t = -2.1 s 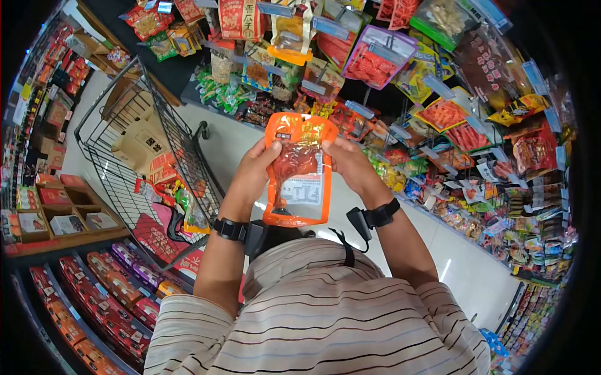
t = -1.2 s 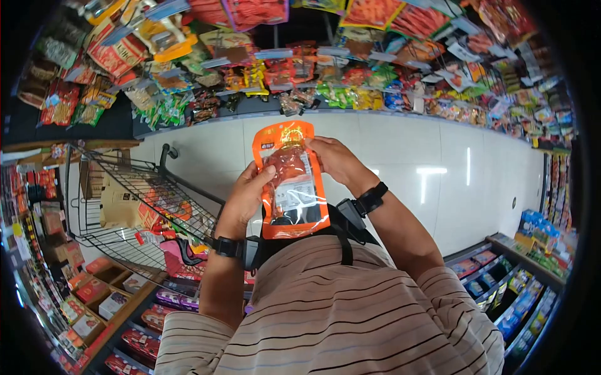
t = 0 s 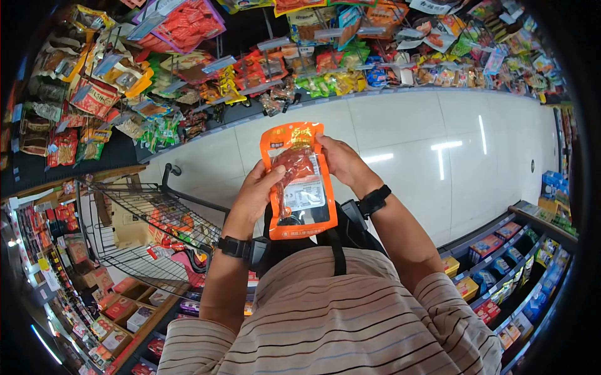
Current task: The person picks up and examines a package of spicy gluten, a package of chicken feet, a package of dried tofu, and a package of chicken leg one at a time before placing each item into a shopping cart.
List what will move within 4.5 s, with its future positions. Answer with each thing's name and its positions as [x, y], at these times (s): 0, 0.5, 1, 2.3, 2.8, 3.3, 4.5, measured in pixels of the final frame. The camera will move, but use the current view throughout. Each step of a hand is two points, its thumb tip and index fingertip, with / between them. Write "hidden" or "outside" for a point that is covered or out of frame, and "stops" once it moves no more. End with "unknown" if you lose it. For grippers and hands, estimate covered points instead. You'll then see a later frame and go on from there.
orange chicken leg package: [299, 180] [292, 156] [287, 138] [307, 136] [306, 142] [298, 144] [296, 166]
left hand: [282, 167]/[282, 159] [280, 150]/[280, 141] [277, 134]/[277, 128] [303, 135]/[300, 128] [294, 129]/[297, 132] [284, 129]/[288, 132] [270, 145]/[277, 145]
right hand: [319, 135]/[307, 143] [311, 123]/[303, 128] [303, 112]/[297, 119] [327, 119]/[319, 122] [324, 125]/[317, 129] [313, 126]/[307, 130] [312, 138]/[306, 144]

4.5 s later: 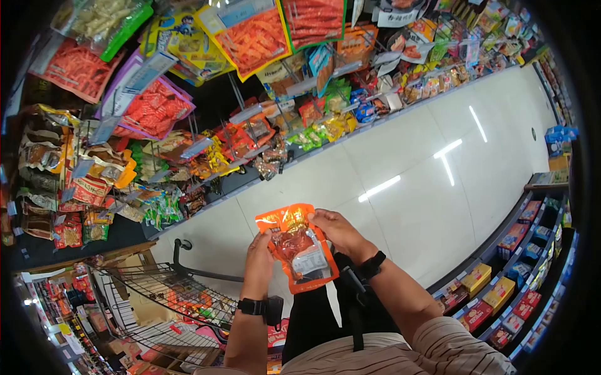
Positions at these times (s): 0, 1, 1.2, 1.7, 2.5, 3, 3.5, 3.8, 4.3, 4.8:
orange chicken leg package: [299, 247] [310, 272] [301, 268] [208, 282] [116, 275] [114, 274] [106, 270] [104, 271] [123, 279] [149, 276]
left hand: [267, 230]/[274, 227] [262, 272]/[277, 250] [272, 279]/[276, 258] [185, 294]/[190, 274] [123, 300]/[128, 288] [127, 300]/[129, 290] [120, 299]/[123, 289] [119, 300]/[122, 290] [138, 301]/[142, 293] [157, 299]/[162, 293]
right hand: [310, 214]/[305, 220] [334, 237]/[319, 230] [319, 233]/[308, 226] [213, 250]/[211, 244] [105, 259]/[109, 249] [106, 260]/[109, 255] [102, 256]/[103, 254] [98, 261]/[99, 249] [112, 275]/[116, 262] [142, 270]/[147, 259]

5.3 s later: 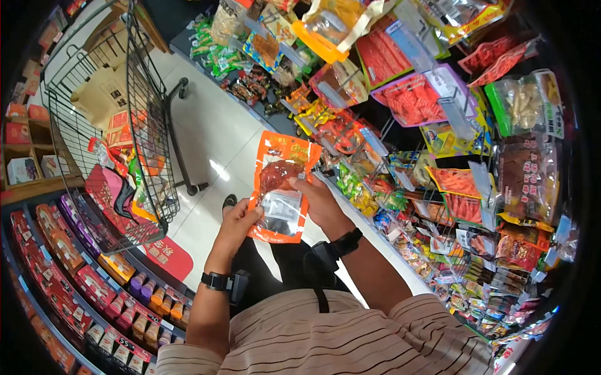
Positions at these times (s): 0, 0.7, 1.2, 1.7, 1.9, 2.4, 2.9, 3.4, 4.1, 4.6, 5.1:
orange chicken leg package: [283, 187] [287, 182] [297, 188] [316, 199] [319, 198] [336, 189] [343, 175] [346, 171] [349, 166] [349, 168] [348, 173]
left hand: [260, 208]/[263, 207] [267, 191]/[268, 190] [282, 196]/[282, 193] [301, 207]/[301, 204] [304, 205]/[304, 201] [326, 189]/[324, 188] [333, 175]/[331, 172] [337, 172]/[334, 170] [341, 166]/[340, 164] [340, 168]/[339, 165] [339, 173]/[336, 171]
right hand: [295, 179]/[291, 171] [296, 179]/[294, 174] [308, 189]/[304, 184] [323, 210]/[322, 201] [323, 212]/[323, 203] [339, 198]/[339, 191] [345, 184]/[345, 178] [348, 180]/[347, 174] [352, 173]/[349, 169] [351, 176]/[350, 171] [349, 182]/[349, 177]

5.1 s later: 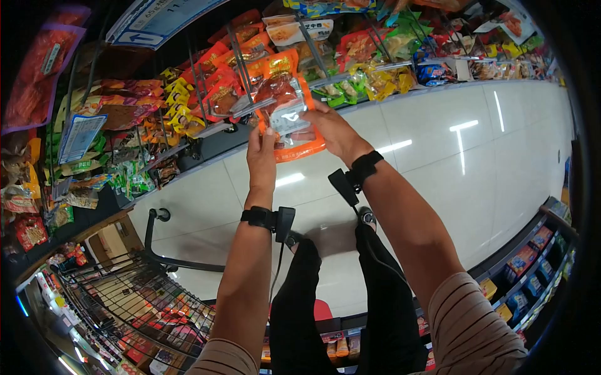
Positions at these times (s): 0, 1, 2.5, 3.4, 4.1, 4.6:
orange chicken leg package: [285, 106] [314, 191] [290, 203] [277, 126] [272, 123] [272, 117]
left hand: [270, 128]/[271, 125] [306, 222]/[304, 211] [270, 203]/[286, 193] [263, 133]/[262, 126] [257, 131]/[259, 125] [252, 125]/[256, 124]
right hand: [301, 112]/[295, 106] [340, 205]/[330, 192] [314, 195]/[319, 172] [289, 106]/[286, 106] [288, 105]/[282, 106] [282, 98]/[279, 97]

